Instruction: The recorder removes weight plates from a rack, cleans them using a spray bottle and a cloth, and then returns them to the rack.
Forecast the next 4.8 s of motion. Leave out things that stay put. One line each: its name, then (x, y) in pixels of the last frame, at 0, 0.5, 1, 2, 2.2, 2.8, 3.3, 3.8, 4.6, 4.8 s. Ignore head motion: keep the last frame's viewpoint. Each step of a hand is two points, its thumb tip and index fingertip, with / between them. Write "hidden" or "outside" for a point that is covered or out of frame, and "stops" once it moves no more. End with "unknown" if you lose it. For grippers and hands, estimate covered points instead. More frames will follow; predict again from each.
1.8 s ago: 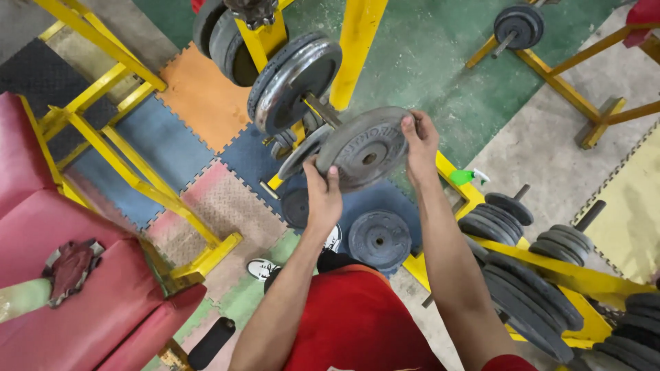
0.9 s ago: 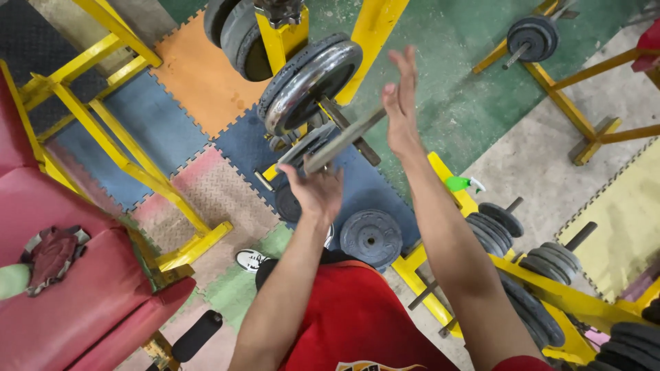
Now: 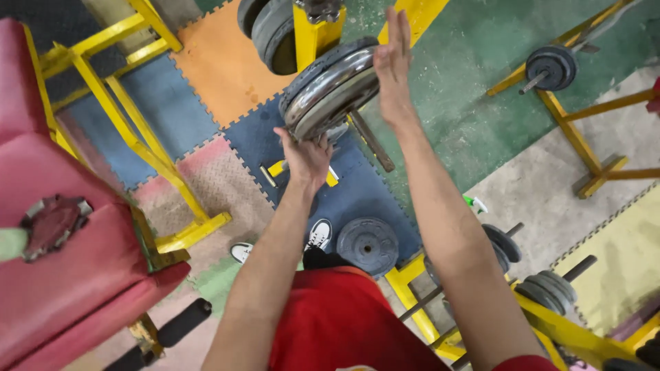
gray weight plate: (338, 106) (321, 72) stops
black weight plate: (288, 195) (288, 195) (288, 195) (297, 194) (296, 195) (293, 193) (277, 196) (219, 205) (114, 222) (116, 212)
left hand: (271, 130)/(304, 114) (237, 177)/(264, 165) (245, 199)/(256, 197) (282, 199)/(277, 198) (288, 201)/(277, 199) (290, 205)/(279, 197) (265, 196)/(263, 202) (194, 203)/(192, 201) (95, 224)/(82, 215) (100, 212)/(87, 201)
right hand: (383, 52)/(396, 10) (344, 169)/(345, 156) (292, 204)/(292, 197) (307, 193)/(315, 186) (307, 191)/(314, 182) (298, 193)/(303, 190) (278, 200)/(284, 196) (262, 211)/(268, 199) (172, 196)/(160, 176) (169, 189)/(162, 170)

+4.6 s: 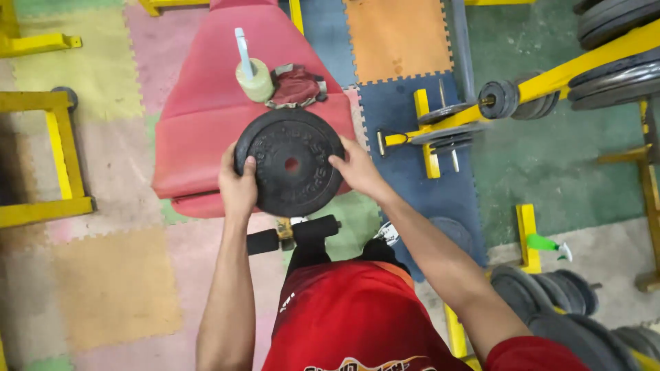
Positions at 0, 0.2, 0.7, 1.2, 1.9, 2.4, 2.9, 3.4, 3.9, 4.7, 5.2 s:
black weight plate: (291, 163) (285, 153) (279, 145) (265, 145) stops
pale yellow spray bottle with light blue trigger: (253, 75) (253, 75) (253, 75) (253, 75) (247, 60) (201, 128) (253, 238) (279, 239) (235, 172) (248, 64) (249, 68)
dark red cloth with gray edging: (297, 88) (297, 88) (297, 88) (297, 88) (297, 88) (271, 82) (270, 104) (264, 103) (218, 105) (213, 99) (205, 99)
left hand: (249, 157)/(237, 142) (249, 146)/(239, 130) (253, 139)/(240, 123) (246, 145)/(242, 144) (263, 80)/(244, 70) (219, 122)/(193, 105) (258, 199)/(254, 194) (290, 197)/(289, 189) (259, 166)/(243, 137) (268, 80)/(250, 35) (273, 113)/(238, 88)
right hand: (331, 159)/(331, 133) (325, 151)/(324, 128) (322, 149)/(325, 131) (313, 146)/(329, 136) (320, 119)/(300, 91) (303, 106)/(298, 91) (307, 117)/(293, 91) (307, 110)/(294, 86) (292, 117)/(283, 96) (284, 147)/(277, 126) (285, 144)/(275, 119)

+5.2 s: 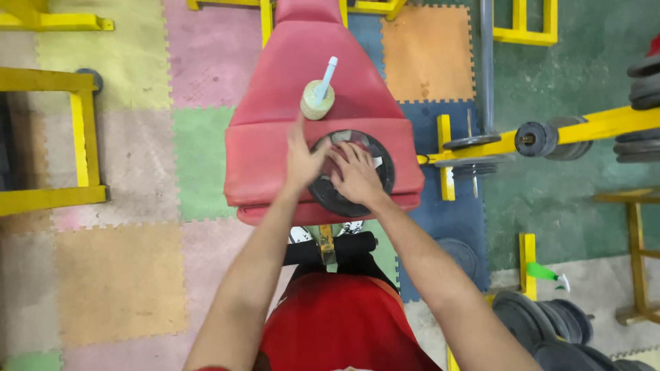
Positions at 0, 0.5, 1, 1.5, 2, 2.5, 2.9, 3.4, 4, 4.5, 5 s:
dark red cloth with gray edging: (345, 157) (342, 169) (339, 165) (337, 162) (367, 157) (350, 156) (350, 162) (343, 169) (359, 192) (347, 174) (346, 163)
left hand: (330, 142)/(298, 112) (338, 206)/(301, 145) (335, 210)/(304, 147) (335, 210)/(303, 146) (334, 209)/(307, 148) (334, 210)/(308, 149) (335, 211)/(308, 149) (335, 209)/(309, 149) (329, 214)/(311, 150) stops
right hand: (335, 173)/(329, 147) (335, 187)/(324, 171) (329, 182)/(323, 162) (325, 172)/(320, 160) (350, 159)/(364, 144) (346, 178)/(339, 159) (340, 179)/(332, 162) (335, 189)/(324, 170) (357, 217)/(337, 201) (339, 199)/(331, 174) (336, 171)/(335, 155)

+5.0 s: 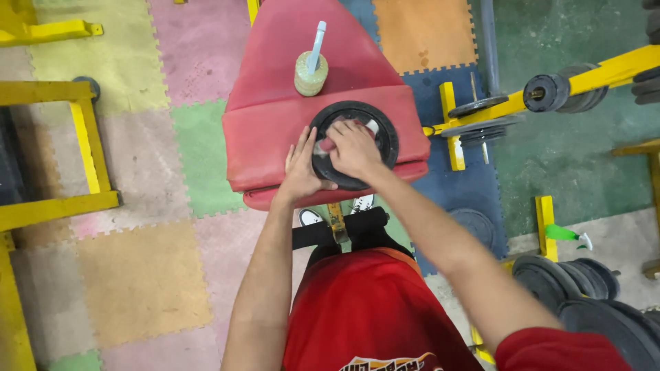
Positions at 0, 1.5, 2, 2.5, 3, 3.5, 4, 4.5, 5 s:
dark red cloth with gray edging: (345, 136) (353, 123) (355, 121) (376, 131) (370, 146) (361, 149) (328, 131) (340, 173) (326, 117)
left hand: (334, 191)/(312, 127) (336, 191)/(315, 129) (335, 192)/(315, 129) (337, 192)/(317, 129) (336, 192)/(317, 129) (336, 192)/(317, 130) (337, 192)/(303, 126) (276, 134)/(280, 120) (277, 139)/(268, 125)
right hand: (337, 146)/(335, 129) (344, 133)/(338, 120) (353, 132)/(346, 124) (375, 135)/(371, 120) (362, 162)/(361, 146) (351, 165)/(344, 156) (328, 138)/(321, 126) (329, 190)/(316, 171) (323, 125)/(315, 110)

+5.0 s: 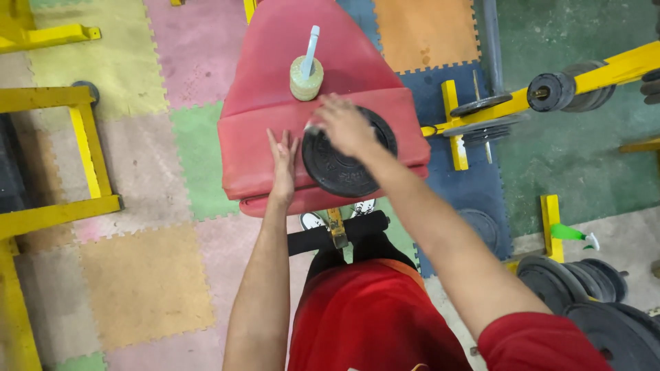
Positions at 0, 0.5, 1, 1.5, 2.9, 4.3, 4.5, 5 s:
black weight plate: (349, 150) (350, 148) (353, 144) (338, 149) (364, 131) (340, 145) stops
pale yellow spray bottle with light blue trigger: (306, 75) (306, 75) (306, 75) (306, 75) (306, 75) (300, 63) (304, 68) (290, 110)
dark red cloth with gray edging: (325, 122) (374, 132) (329, 168) (359, 131) (390, 113) (349, 129) (352, 128) (356, 127)
left hand: (276, 146)/(266, 131) (283, 144)/(270, 127) (282, 142)/(271, 124) (361, 201)/(336, 147) (370, 145)/(374, 127) (314, 86)/(275, 28) (311, 82)/(286, 26) (289, 70)/(278, 65)
right hand: (322, 130)/(314, 115) (371, 135)/(379, 115) (316, 188)/(305, 166) (362, 137)/(356, 116) (401, 107)/(393, 97) (341, 146)/(336, 119) (343, 146)/(338, 121) (348, 143)/(343, 120)

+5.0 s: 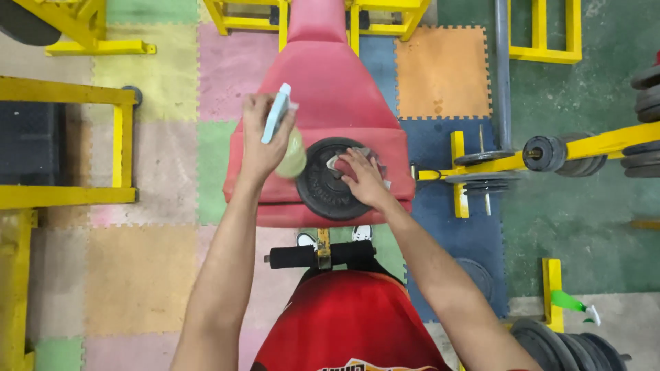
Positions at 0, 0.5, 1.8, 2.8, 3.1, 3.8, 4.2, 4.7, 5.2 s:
black weight plate: (337, 178) (337, 178) (337, 178) (337, 178) (323, 182) (317, 183) stops
pale yellow spray bottle with light blue trigger: (287, 144) (278, 219) (310, 151) (303, 110) stops
dark red cloth with gray edging: (353, 165) (356, 158) (339, 162) (338, 161) (339, 168) (340, 167) (347, 173) (345, 171) (340, 162)
left hand: (290, 110)/(281, 105) (291, 211)/(291, 200) (321, 150)/(310, 116) (317, 135)/(285, 108) (317, 180)/(301, 152) (323, 191)/(311, 170) stops
right hand: (343, 179)/(341, 157) (354, 156)/(356, 140) (331, 181)/(335, 157) (330, 178)/(332, 154) (344, 185)/(343, 166) (347, 180)/(339, 163) (343, 184)/(338, 170) (340, 176)/(336, 168) (335, 166)/(335, 161)

